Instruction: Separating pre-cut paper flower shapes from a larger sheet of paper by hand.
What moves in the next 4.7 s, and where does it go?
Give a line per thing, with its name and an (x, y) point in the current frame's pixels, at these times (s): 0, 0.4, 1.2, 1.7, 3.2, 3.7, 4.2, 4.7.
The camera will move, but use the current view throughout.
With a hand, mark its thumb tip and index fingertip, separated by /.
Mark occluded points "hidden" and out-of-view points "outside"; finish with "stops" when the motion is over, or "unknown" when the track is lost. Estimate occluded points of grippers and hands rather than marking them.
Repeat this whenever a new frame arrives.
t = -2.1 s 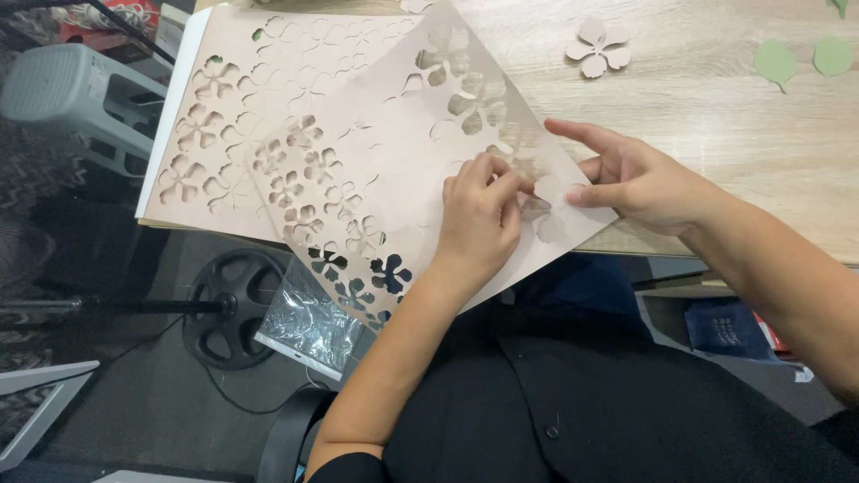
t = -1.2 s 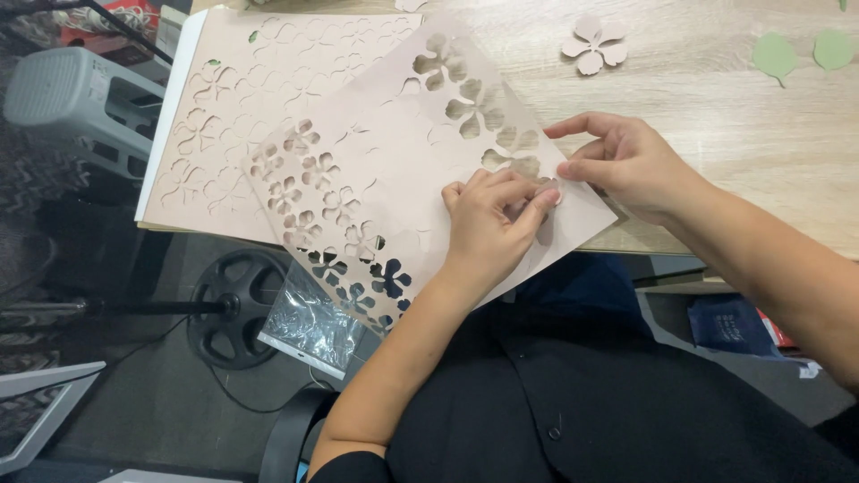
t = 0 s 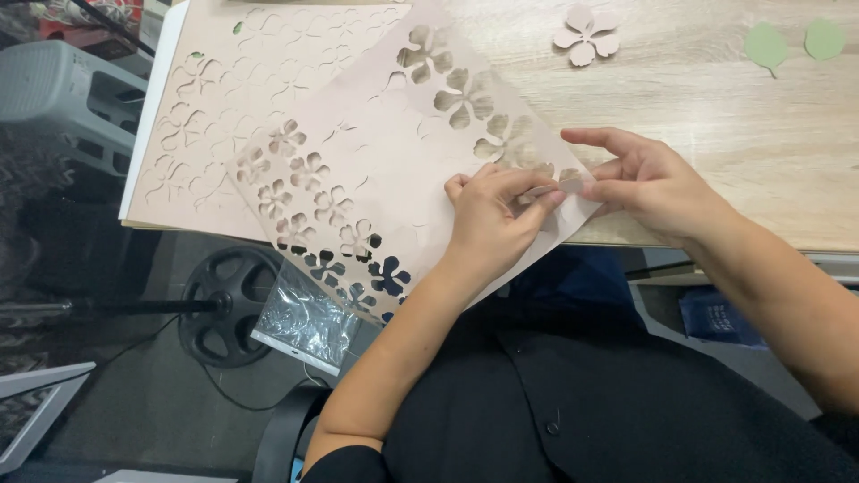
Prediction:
pink paper sheet with flower cutouts: (409, 168) (412, 171) (405, 171) (407, 172) (402, 178) (394, 179) stops
pink paper flower: (548, 193) (558, 191) (552, 195) (546, 186) (525, 179) (529, 177) (518, 169) (523, 168)
left hand: (561, 194)/(559, 198) (572, 212)/(559, 181) (566, 210)/(548, 178) (561, 196)/(561, 190) (527, 171)/(521, 147) (543, 224)/(515, 163) (545, 226)/(504, 137) (544, 225)/(506, 132)
right hand: (581, 190)/(559, 136) (575, 183)/(556, 139) (585, 186)/(581, 131) (565, 218)/(567, 141) (556, 218)/(589, 98) (534, 185)/(538, 189) (519, 200)/(537, 187) (522, 179)/(539, 174)

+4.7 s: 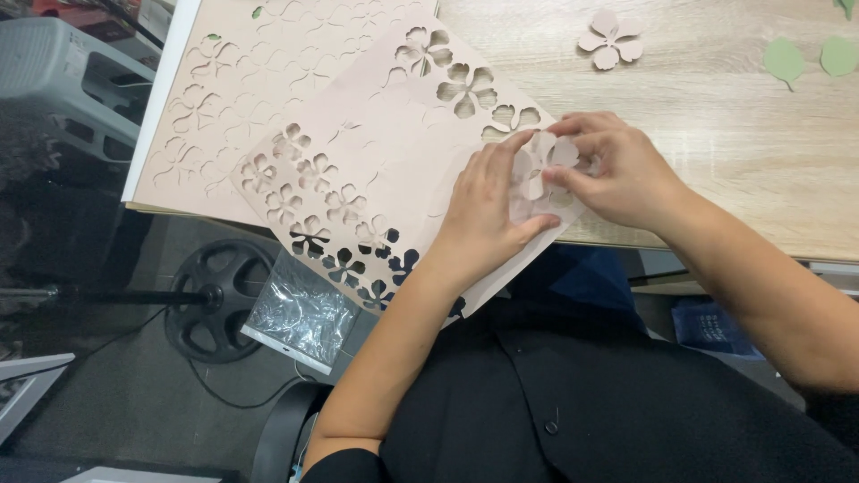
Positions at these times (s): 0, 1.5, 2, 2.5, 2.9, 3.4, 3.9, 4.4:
pink paper sheet with flower cutouts: (409, 174) (382, 184) (397, 118) (348, 16) (361, 41) (364, 47) (376, 52) (383, 40)
pink paper flower: (544, 168) (610, 41) stops
left hand: (565, 224)/(531, 130) (479, 264)/(463, 229) (433, 195)/(414, 171) (385, 96)/(360, 75) (392, 92)/(385, 82) (393, 95)/(385, 75) (412, 90)/(397, 71) (405, 96)/(390, 78)
right hand: (543, 178)/(559, 174) (507, 218)/(488, 187) (496, 134)/(505, 98) (421, 71)/(440, 35) (415, 89)/(425, 75) (416, 85)/(431, 64) (409, 59)/(416, 45) (414, 64)/(441, 47)

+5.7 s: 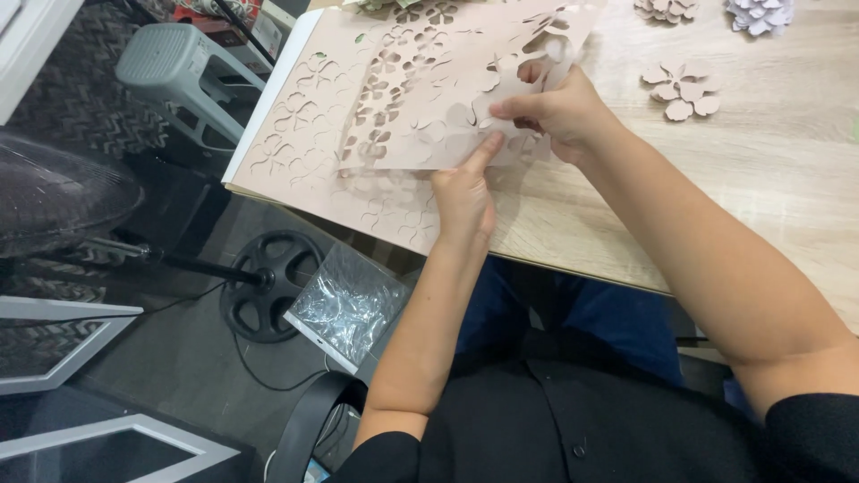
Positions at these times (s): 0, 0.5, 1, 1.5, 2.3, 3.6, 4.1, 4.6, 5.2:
pink paper sheet with flower cutouts: (459, 78) (463, 76) (458, 72) (463, 64) (472, 65) (483, 68) (480, 63) stops
pink paper flower: hidden hidden hidden (477, 111) (490, 115) (495, 120) (513, 105) stops
left hand: (502, 130)/(481, 111) (504, 130)/(496, 115) (497, 132)/(491, 110) (498, 128)/(485, 111) (474, 129)/(473, 108) (495, 129)/(498, 120) (511, 136)/(502, 137) (491, 132)/(499, 125) (492, 139)/(496, 143)
right hand: (493, 112)/(528, 81) (495, 103)/(522, 77) (505, 111)/(513, 68) (484, 122)/(482, 105) (507, 142)/(509, 112) (513, 151)/(508, 119) (501, 131)/(514, 134) (506, 141)/(513, 138) (488, 121)/(512, 121)

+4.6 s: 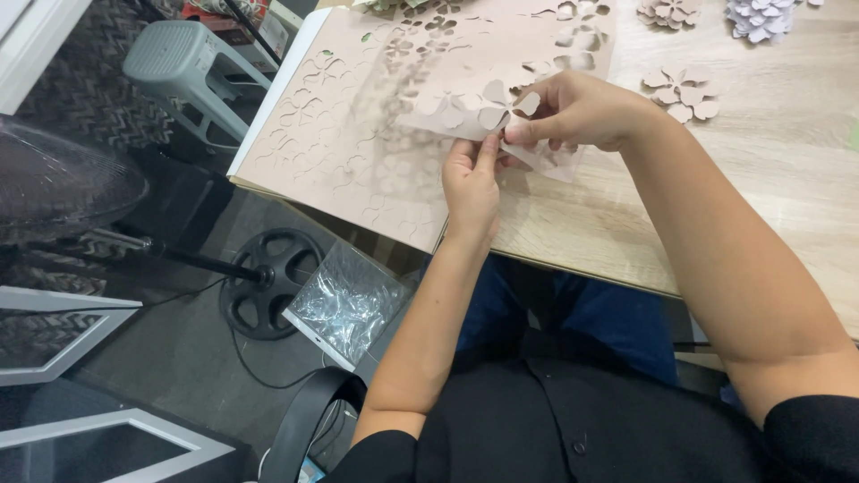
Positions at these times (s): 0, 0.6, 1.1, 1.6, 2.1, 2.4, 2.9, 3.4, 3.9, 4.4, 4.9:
pink paper sheet with flower cutouts: (490, 60) (486, 60) (482, 64) (486, 75) (485, 80) (489, 83) (491, 85) (494, 79) (495, 85) (505, 83) (511, 90)
pink paper flower: (510, 107) (510, 105) (517, 111) (513, 113) (501, 127) (505, 127) (631, 68) (704, 97) stops
pink paper flower: hidden hidden hidden hidden hidden hidden hidden hidden (445, 132) (461, 131) (466, 132)
left hand: (493, 131)/(501, 124) (495, 137)/(498, 142) (499, 143)/(498, 123) (470, 130)/(465, 116) (473, 131)/(474, 126) (472, 132)/(462, 119) (475, 143)/(459, 123) (469, 154)/(458, 141) (442, 126)/(433, 120) (470, 132)/(455, 112) (460, 129)/(473, 109)
right hand: (508, 140)/(515, 137) (491, 120)/(514, 120) (500, 127)/(520, 124) (497, 110)/(537, 97) (486, 122)/(501, 136) (488, 120)/(504, 135) (620, 48)/(616, 60) (525, 90)/(507, 84) (491, 137)/(462, 133) (466, 133)/(466, 119) (463, 138)/(476, 145)

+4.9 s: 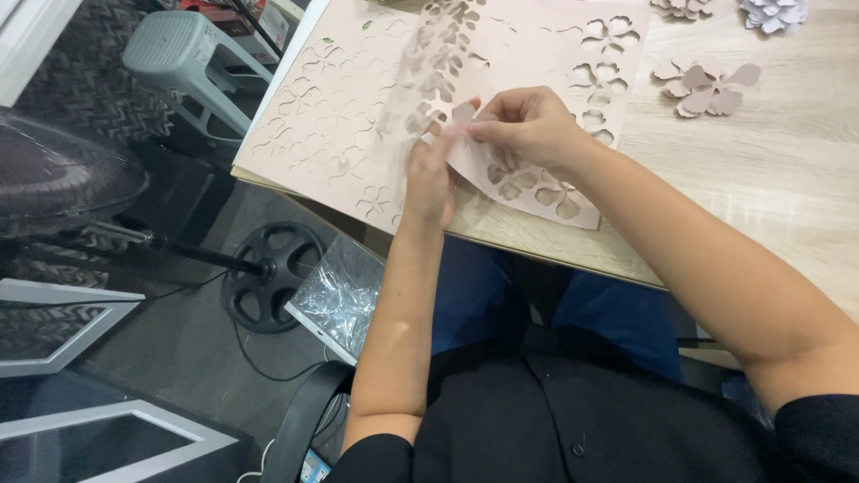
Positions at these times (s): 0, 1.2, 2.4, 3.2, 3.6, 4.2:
pink paper sheet with flower cutouts: (517, 81) (512, 79) (509, 67) (512, 85) (510, 84) (509, 117)
pink paper flower: (470, 125) (478, 131) (489, 123) (651, 23) (683, 60) (728, 111)
left hand: (464, 121)/(477, 101) (456, 117)/(473, 101) (507, 149)/(467, 104) (484, 133)/(446, 110) (461, 145)/(441, 145) (482, 129)/(464, 116)
right hand: (466, 130)/(480, 137) (471, 146)/(477, 150) (482, 129)/(488, 115) (629, 27)/(653, 29) (601, 40)/(591, 29) (505, 150)/(493, 94)

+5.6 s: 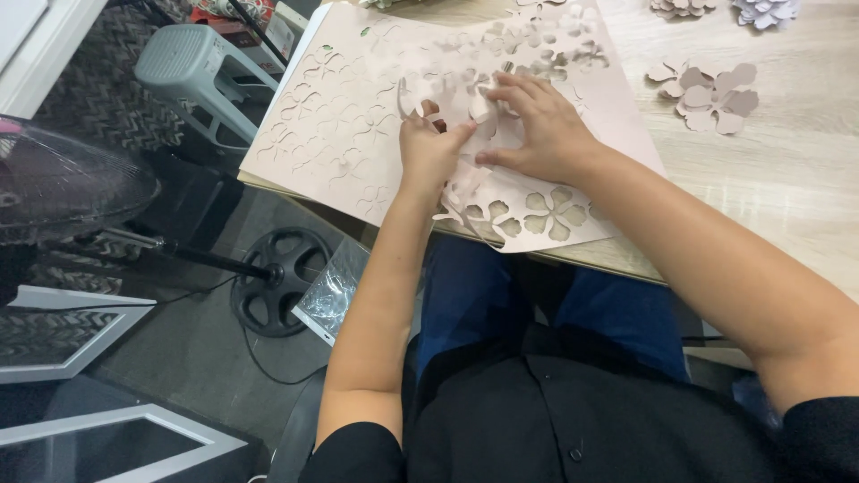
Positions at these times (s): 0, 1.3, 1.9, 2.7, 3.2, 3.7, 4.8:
pink paper sheet with flower cutouts: (530, 134) (534, 144) (535, 146) (538, 156) (529, 149) stops
left hand: (474, 119)/(443, 104) (487, 126)/(464, 109) (488, 130)/(464, 113) (485, 108)/(445, 115) (453, 93)/(469, 100) (461, 100)/(429, 134) (470, 117)/(473, 114)
right hand: (474, 161)/(484, 94) (503, 89)/(497, 77) (497, 91)/(498, 85) (494, 114)/(490, 119) (476, 138)/(489, 123) (474, 121)/(481, 119) (483, 139)/(479, 139)

